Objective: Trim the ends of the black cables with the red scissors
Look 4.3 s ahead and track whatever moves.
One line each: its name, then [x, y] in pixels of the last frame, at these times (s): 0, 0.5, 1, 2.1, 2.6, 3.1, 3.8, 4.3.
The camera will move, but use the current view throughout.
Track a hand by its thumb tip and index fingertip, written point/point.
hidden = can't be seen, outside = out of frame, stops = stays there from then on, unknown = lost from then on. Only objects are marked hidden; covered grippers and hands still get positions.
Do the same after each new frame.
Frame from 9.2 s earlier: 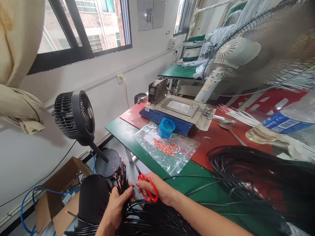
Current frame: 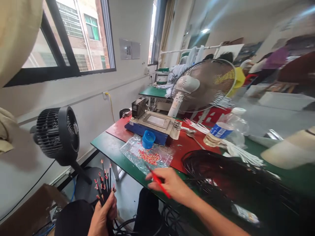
red scissors: [157, 181] [136, 186] [135, 189] [145, 171] [140, 188] [138, 193] [139, 193] [140, 196]
bundle of black cables: [104, 191] [115, 190] [107, 180] [121, 166] [118, 186] [117, 190] stops
left hand: [114, 191]/[116, 192] [125, 193]/[125, 196] [117, 180]/[118, 178] [131, 167]/[131, 166] [127, 189]/[126, 199] [126, 192]/[127, 200] [127, 193]/[129, 203] [127, 194]/[129, 207]
right hand: [151, 184]/[150, 182] [127, 188]/[129, 192] [127, 193]/[136, 192] [137, 164]/[138, 176] [132, 183]/[136, 197] [130, 186]/[134, 202] [130, 186]/[133, 203] [130, 186]/[133, 206]

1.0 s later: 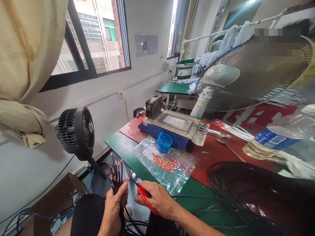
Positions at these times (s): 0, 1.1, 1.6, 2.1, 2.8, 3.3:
red scissors: [144, 195] [156, 178] [149, 197] [147, 201] [148, 202] [149, 205]
bundle of black cables: [116, 180] [131, 168] [126, 189] [125, 193] [125, 194] [126, 195]
left hand: [125, 182]/[127, 181] [140, 171]/[141, 169] [136, 194]/[135, 204] [134, 198]/[135, 206] [135, 199]/[137, 210] [135, 200]/[137, 214]
right hand: [135, 199]/[145, 199] [147, 169]/[148, 182] [140, 190]/[144, 206] [138, 193]/[142, 210] [138, 192]/[141, 211] [138, 192]/[141, 214]

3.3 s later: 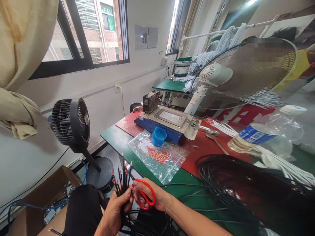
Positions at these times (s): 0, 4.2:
red scissors: [143, 192] [165, 130]
right hand: [133, 180]/[135, 200] [162, 129]/[164, 134]

